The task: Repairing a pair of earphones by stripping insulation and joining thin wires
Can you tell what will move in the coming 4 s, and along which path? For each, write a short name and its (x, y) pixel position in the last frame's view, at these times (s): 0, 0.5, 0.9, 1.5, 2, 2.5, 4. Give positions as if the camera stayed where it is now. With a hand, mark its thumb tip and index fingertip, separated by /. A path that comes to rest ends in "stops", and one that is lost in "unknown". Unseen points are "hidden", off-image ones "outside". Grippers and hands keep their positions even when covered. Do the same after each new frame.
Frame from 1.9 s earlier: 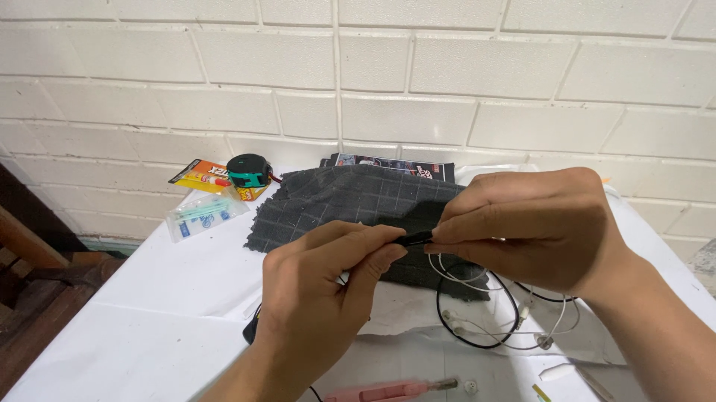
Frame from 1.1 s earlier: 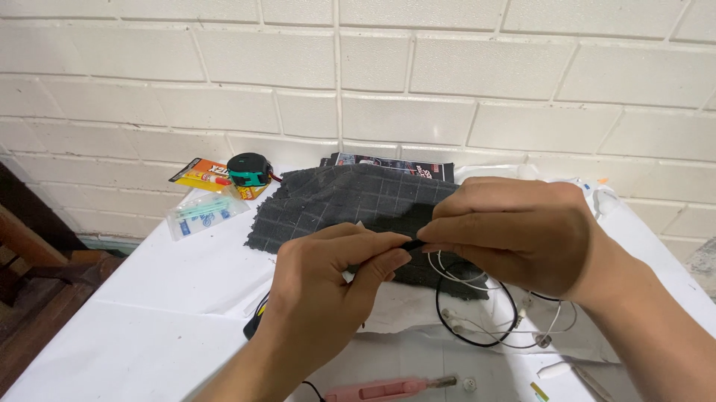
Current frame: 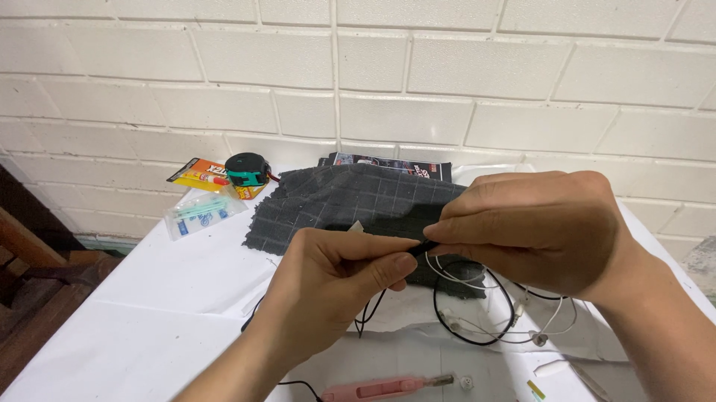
left hand: (411, 260)/(422, 246) (411, 267)/(426, 254) (410, 268)/(423, 254) (413, 265)/(426, 249) (414, 265)/(410, 241) (407, 254)/(404, 252) (415, 262)/(402, 263)
right hand: (446, 242)/(436, 228) (448, 248)/(439, 243) (440, 250)/(440, 249) (439, 252)/(441, 244) (440, 248)/(446, 240) (438, 247)/(436, 237) (429, 253)/(421, 248)

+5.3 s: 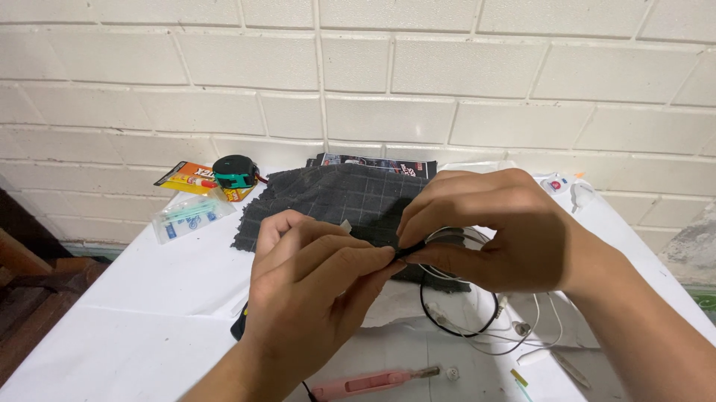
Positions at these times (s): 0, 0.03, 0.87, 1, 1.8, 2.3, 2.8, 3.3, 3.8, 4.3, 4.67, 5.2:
earphones with black earbuds and black and white wires: (407, 250) (407, 250) (405, 257) (405, 253) (403, 241) (405, 237) (412, 245) (403, 241) (367, 233) (380, 236) (392, 245) (405, 196)
left hand: (397, 260)/(389, 258) (398, 261)/(389, 258) (389, 255)/(395, 261) (394, 253)/(393, 256) (386, 251)/(384, 254) (382, 247)/(378, 256) (387, 255)/(384, 260) (378, 248)/(377, 253) (363, 233)/(370, 226) (371, 241)/(366, 227) (383, 259)/(372, 252) (398, 205)/(391, 198)
right hand: (413, 255)/(405, 245) (413, 255)/(405, 246) (419, 254)/(402, 259) (417, 251)/(413, 258) (422, 241)/(414, 241) (440, 250)/(414, 247) (441, 244)/(430, 255) (429, 245)/(411, 237) (379, 258)/(374, 259) (399, 249)/(390, 239) (406, 249)/(393, 241) (425, 198)/(414, 215)

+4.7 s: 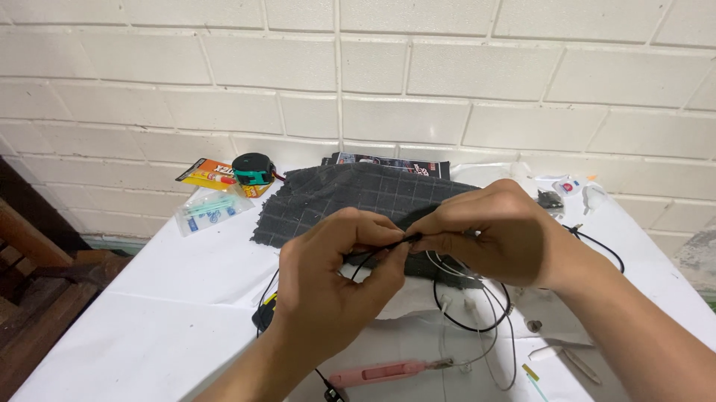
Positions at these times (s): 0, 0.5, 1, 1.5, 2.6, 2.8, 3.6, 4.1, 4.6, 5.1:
earphones with black earbuds and black and white wires: (408, 239) (420, 193) (503, 125) (491, 152) (525, 165) (525, 166) (525, 170) (519, 178) (514, 181) (507, 160)
left hand: (400, 251)/(390, 245) (414, 201)/(408, 195) (493, 123)/(488, 144) (468, 158)/(451, 175) (527, 163)/(478, 212) (519, 166)/(473, 211) (502, 173)/(474, 217) (500, 180)/(463, 226) (497, 181)/(467, 227) (490, 164)/(458, 212)
right hand: (421, 244)/(408, 236) (439, 196)/(427, 212) (515, 119)/(507, 162) (499, 147)/(495, 185) (539, 167)/(548, 211) (535, 165)/(542, 211) (547, 171)/(534, 222) (538, 178)/(549, 230) (532, 183)/(519, 230) (517, 174)/(525, 158)

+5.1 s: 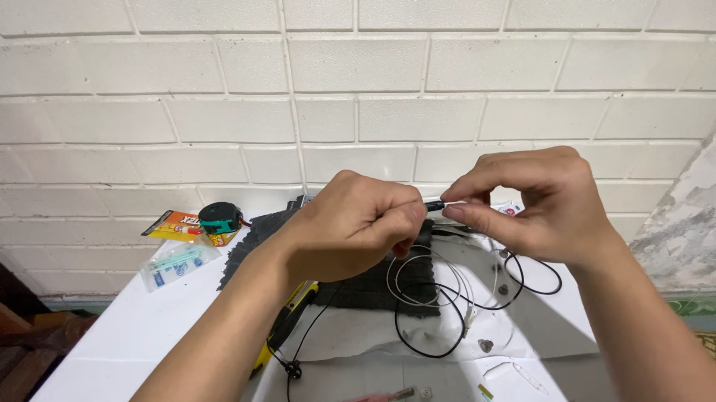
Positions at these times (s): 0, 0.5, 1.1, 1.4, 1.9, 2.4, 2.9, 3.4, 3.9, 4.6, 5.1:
earphones with black earbuds and black and white wires: (434, 205) (436, 203) (431, 209) (433, 213) (434, 220) (440, 222) (441, 221) (435, 232) (435, 229) (434, 224) (435, 222)
left hand: (418, 211)/(399, 253) (421, 211)/(402, 254) (412, 215)/(393, 253) (414, 220)/(393, 255) (420, 226)/(397, 261) (413, 228)/(384, 249) (418, 228)/(388, 252) (431, 241)/(396, 269) (434, 239)/(404, 277) (430, 225)/(413, 273) (425, 227)/(414, 268)
right hand: (445, 216)/(449, 202) (446, 207)/(448, 200) (450, 214)/(447, 209) (449, 214)/(449, 214) (447, 221)/(446, 224) (454, 229)/(444, 219) (454, 225)/(449, 224) (444, 239)/(433, 249) (444, 233)/(453, 266) (444, 226)/(454, 260) (442, 217)/(457, 255)

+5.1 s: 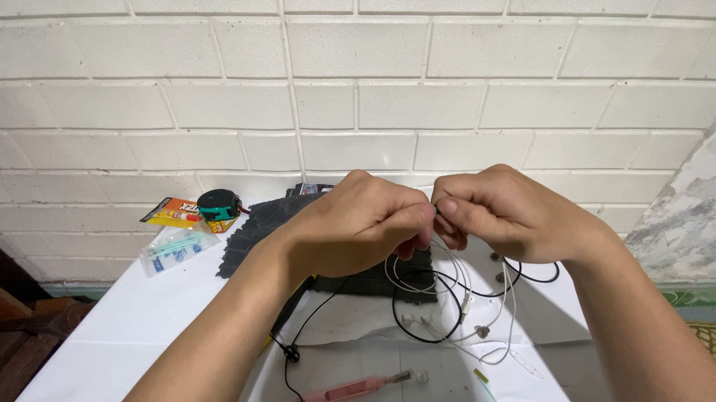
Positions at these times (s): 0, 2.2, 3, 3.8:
earphones with black earbuds and black and white wires: (434, 208) (380, 165) (365, 239) (362, 237)
black audio cable with plug: (449, 294) (449, 294) (449, 294) (470, 285)
left hand: (424, 212)/(412, 254) outside (388, 218)/(379, 205) (378, 281)/(367, 275)
right hand: (442, 203)/(456, 241) (424, 171)/(438, 152) (434, 276)/(419, 236) (445, 275)/(429, 232)

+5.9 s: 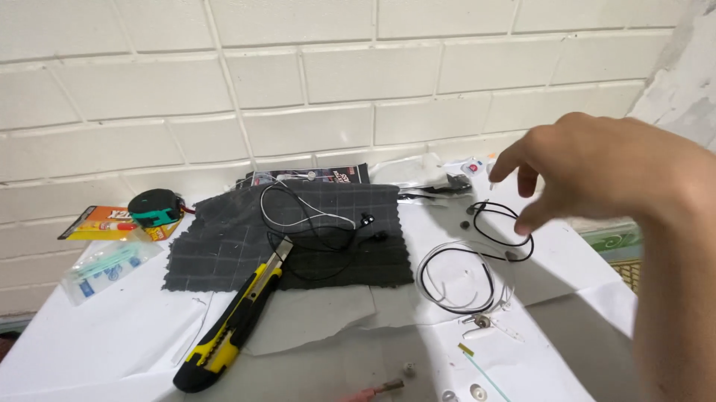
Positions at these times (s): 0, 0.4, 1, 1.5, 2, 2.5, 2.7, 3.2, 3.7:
black audio cable with plug: (481, 257) (482, 252) (458, 206) (475, 243) (463, 247) (449, 203) (458, 174) (358, 150) (267, 137)
loose white earphone cable: (461, 279) (461, 279) (407, 294) (407, 301) (420, 296) (402, 309) (427, 286) (390, 295) (341, 269)
right hand: (518, 231)/(498, 184) (500, 219)/(518, 211) (436, 158)/(413, 153) (446, 151)/(446, 165) (454, 159)/(460, 171) (505, 41)/(492, 62) outside/(535, 22) (511, 53)/outside (329, 308)/(316, 240)

